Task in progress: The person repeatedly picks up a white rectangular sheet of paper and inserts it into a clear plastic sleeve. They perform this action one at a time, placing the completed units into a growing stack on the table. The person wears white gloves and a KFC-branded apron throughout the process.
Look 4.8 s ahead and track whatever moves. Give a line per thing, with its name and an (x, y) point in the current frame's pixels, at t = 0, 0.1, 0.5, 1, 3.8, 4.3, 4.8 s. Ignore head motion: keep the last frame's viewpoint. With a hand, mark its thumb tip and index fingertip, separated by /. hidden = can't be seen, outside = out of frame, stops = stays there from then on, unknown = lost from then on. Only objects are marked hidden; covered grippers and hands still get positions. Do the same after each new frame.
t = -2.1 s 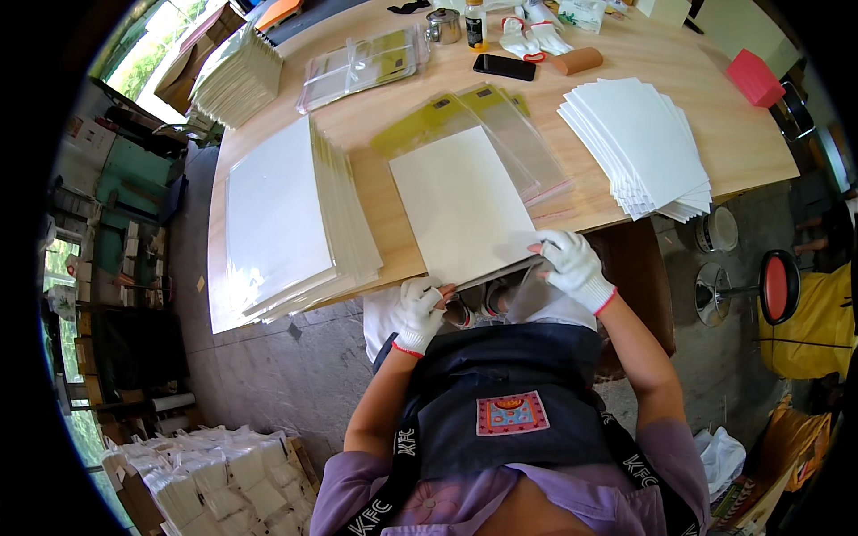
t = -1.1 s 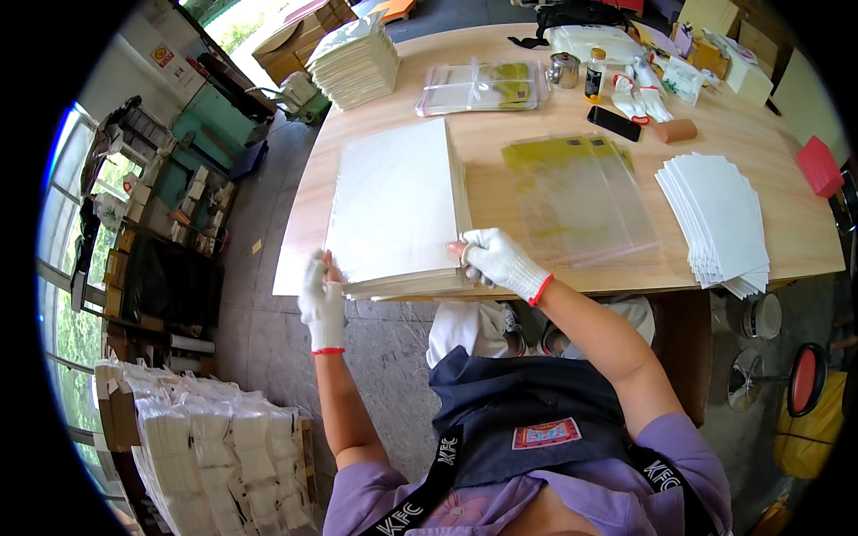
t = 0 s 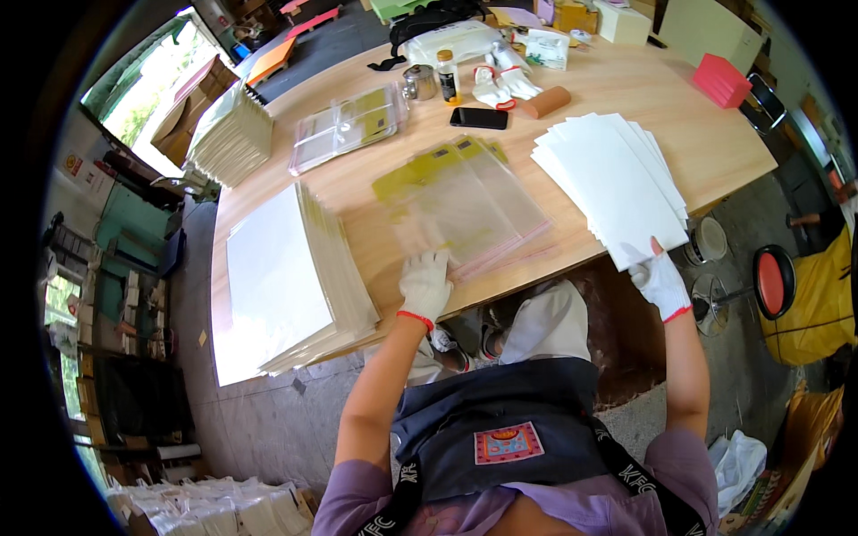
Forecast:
white paper sheet: (621, 192) (623, 198) (535, 317) (525, 287) (433, 267) (300, 269) (274, 281)
clear plastic sleeve with yellow header: (442, 214) (445, 211) (439, 212) (432, 215) (429, 262) (299, 269) (274, 281)
left hand: (445, 281)/(442, 262) (439, 275)/(442, 257) (424, 268)/(431, 253) (423, 265)/(436, 252) (420, 335)/(413, 329) (271, 366)/(268, 349) (287, 392)/(278, 381)
right hand: (649, 238)/(646, 242) (662, 247)/(660, 246) (620, 313)/(602, 298) (584, 322)/(578, 313) (514, 279)/(524, 275) (408, 290)/(413, 299) (470, 271)/(465, 278)

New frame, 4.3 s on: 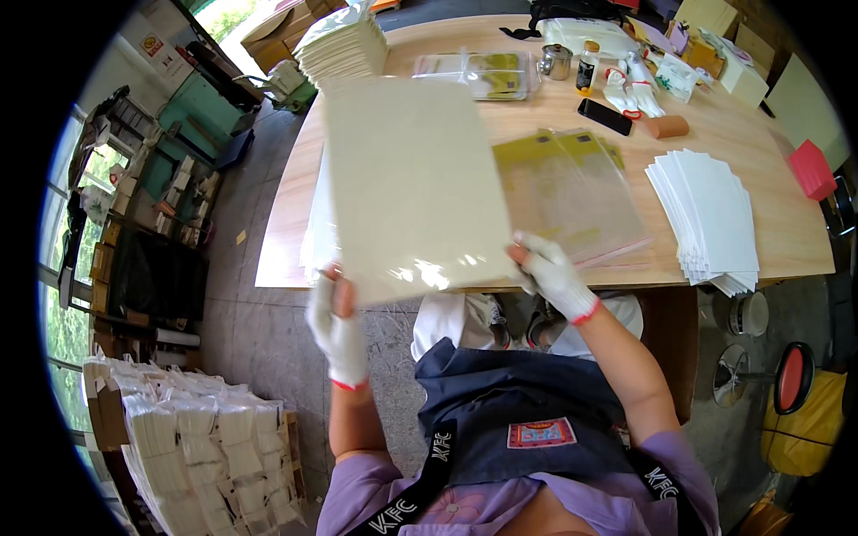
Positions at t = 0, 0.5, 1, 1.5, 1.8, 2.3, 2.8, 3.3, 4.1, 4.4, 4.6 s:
white paper sheet: (416, 188) (375, 192) stops
clear plastic sleeve with yellow header: (416, 188) (375, 192) stops
white paper sheet: (721, 214) (721, 214) (721, 214) (709, 242) (686, 268) (626, 298) (608, 285) (582, 282) (540, 227) (537, 234) (537, 234)
clear plastic sleeve with yellow header: (563, 201) (563, 201) (563, 201) (564, 197) (562, 199) (560, 192) (545, 195) (540, 225) (537, 222) (533, 226) (536, 233)
left hand: (349, 277)/(349, 258) (333, 311)/(325, 298) (528, 267)/(535, 249) (547, 250)/(548, 235) (535, 244)/(545, 228) (531, 237)/(539, 231) (527, 249)/(534, 223) (534, 297)/(550, 293) (509, 312)/(515, 315) (503, 313)/(508, 319) (493, 321)/(495, 322)
right hand: (514, 248)/(515, 259) (577, 253)/(567, 258) (723, 276)/(714, 276) (715, 290)/(710, 293) (722, 324)/(715, 309) (670, 345)/(661, 333) (642, 340)/(634, 337) (610, 339)/(602, 331) (525, 320)/(530, 310) (652, 295)/(650, 306) (669, 370)/(676, 370)

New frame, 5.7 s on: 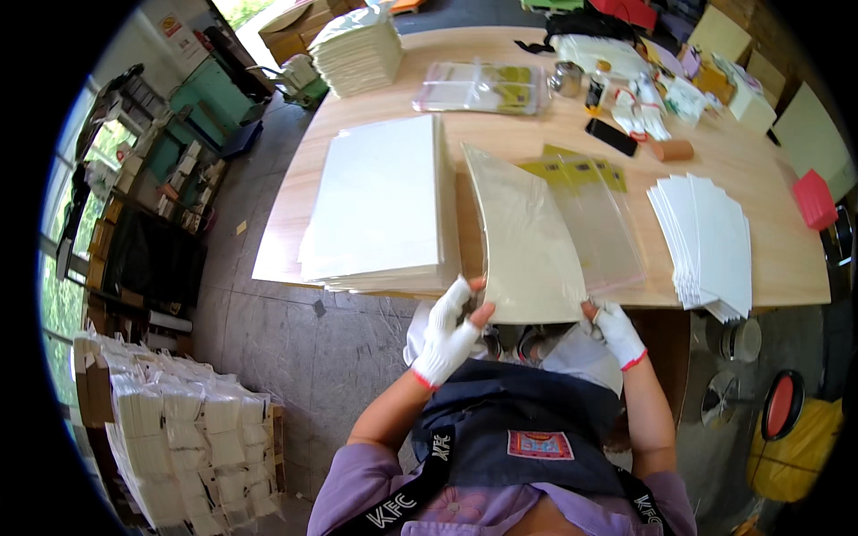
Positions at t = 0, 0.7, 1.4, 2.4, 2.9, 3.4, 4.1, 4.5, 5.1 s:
white paper sheet: (527, 241) (379, 194) stops
clear plastic sleeve with yellow header: (527, 241) (379, 194) stops
white paper sheet: (721, 241) (721, 241) (723, 247) (592, 345) (591, 311) (591, 314) (575, 311) (551, 247) (538, 238)
clear plastic sleeve with yellow header: hidden (553, 218) (544, 217) (528, 216) (538, 218) (530, 234) (553, 258) (550, 241) (538, 233)
left hand: (483, 307)/(478, 285) (317, 311)/(306, 295) (538, 289)/(547, 265) (500, 272)/(507, 260) (503, 268)/(523, 253) (532, 306)/(537, 292) (533, 324)/(551, 322) (536, 335)/(543, 333) (485, 315)/(492, 316)
right hand: (582, 303)/(578, 315) (576, 268)/(573, 270) (699, 288)/(705, 284) (669, 366)/(657, 348) (641, 362)/(634, 350) (642, 367)/(632, 361) (610, 368)/(602, 360) (574, 330)/(560, 323) (513, 329)/(516, 323)

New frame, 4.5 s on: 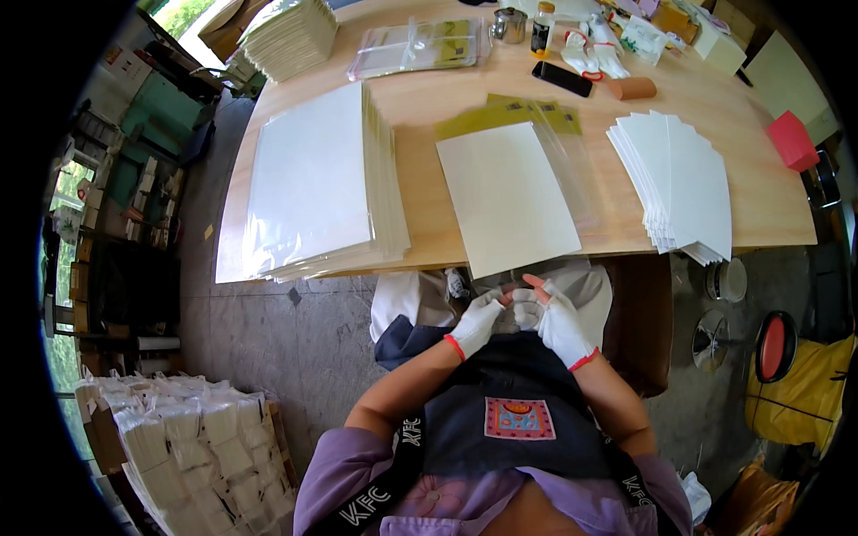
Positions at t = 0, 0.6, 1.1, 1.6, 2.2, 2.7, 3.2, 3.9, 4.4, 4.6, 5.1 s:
white paper sheet: (507, 198) (493, 191) (492, 201) (493, 207) (494, 198) (313, 178) (305, 177) stops
clear plastic sleeve with yellow header: (504, 193) (492, 185) (491, 196) (493, 201) (494, 198) (313, 178) (305, 177) stops
white paper sheet: (697, 184) (697, 184) (697, 184) (697, 184) (697, 184) (697, 184) (697, 184) (697, 184) (704, 185) (704, 185) (586, 263)
clear plastic sleeve with yellow header: hidden hidden hidden hidden hidden (534, 173) (534, 173) (534, 173) (520, 166) (519, 162) (526, 159)
left hand: (503, 293)/(510, 290) (448, 278)/(456, 278) (440, 287)/(435, 274) (453, 282)/(450, 276) (446, 274)/(437, 256) (257, 254)/(252, 238) (174, 54)/(157, 40) (485, 285)/(490, 242) (503, 231)/(508, 213) (496, 213)/(500, 202) (488, 207)/(492, 201)
right hand: (540, 285)/(526, 278) (474, 290)/(477, 284) (617, 347)/(621, 344) (550, 272)/(560, 268) (556, 266)/(556, 278) (372, 212)/(397, 236) (419, 185)/(423, 205) (695, 251)/(687, 251) (719, 226)/(716, 224) (714, 242)/(713, 236) (645, 308)/(636, 298)

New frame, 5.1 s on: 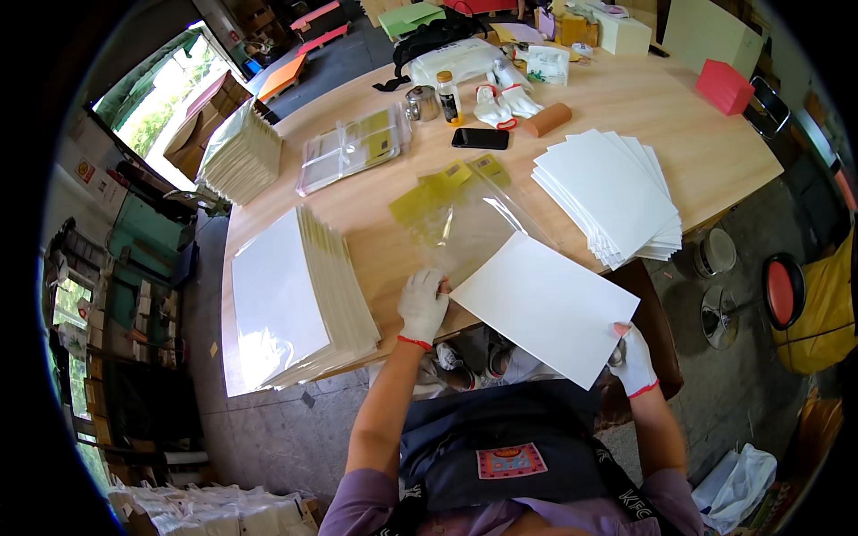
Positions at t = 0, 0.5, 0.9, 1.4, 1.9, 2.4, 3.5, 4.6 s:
white paper sheet: (546, 306) (529, 301) (513, 316) (458, 265) (459, 264) (460, 275) (361, 283) (278, 298)
clear plastic sleeve with yellow header: (463, 230) (448, 230) (450, 247) (454, 261) (456, 259) (458, 271) (361, 283) (278, 298)
left hand: (441, 285)/(443, 278) (439, 297)/(439, 278) (497, 318)/(496, 300) (475, 349)/(484, 347) (444, 350)/(452, 351) (437, 363)/(435, 355) (328, 377)/(320, 362) (473, 315)/(468, 293)
right hand: (617, 325)/(606, 319) (588, 333)/(581, 328) (576, 348)/(565, 344) (500, 346)/(489, 344) (461, 354)/(462, 345) (628, 357)/(633, 353) (461, 320)/(463, 328) (640, 237)/(642, 242)

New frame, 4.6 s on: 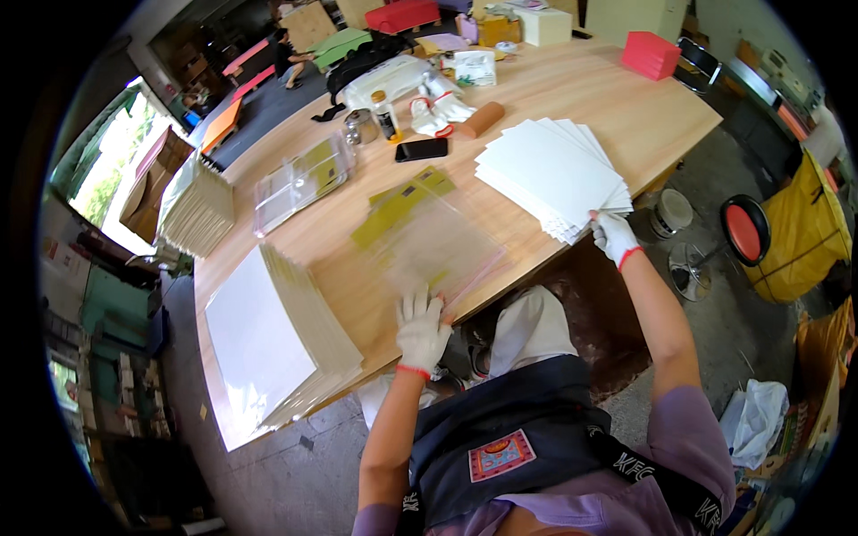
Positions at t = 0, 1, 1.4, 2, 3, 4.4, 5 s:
white paper sheet: (563, 172) (510, 299) (488, 307) (434, 281) (428, 292) (258, 339) (259, 335)
clear plastic sleeve with yellow header: (426, 248) (413, 246) (403, 260) (430, 277) (423, 288) (259, 339) (259, 335)
left hand: (448, 319)/(438, 299) (408, 296)/(415, 284) (425, 311)/(406, 297) (479, 352)/(480, 342) (427, 384)/(424, 379) (242, 422)/(233, 412) (404, 392)/(396, 380)
right hand: (591, 211)/(594, 216) (583, 319)/(573, 308) (556, 339)/(547, 336) (495, 324)/(482, 324) (622, 322)/(624, 316) (315, 354)/(335, 364) (594, 222)/(589, 226)

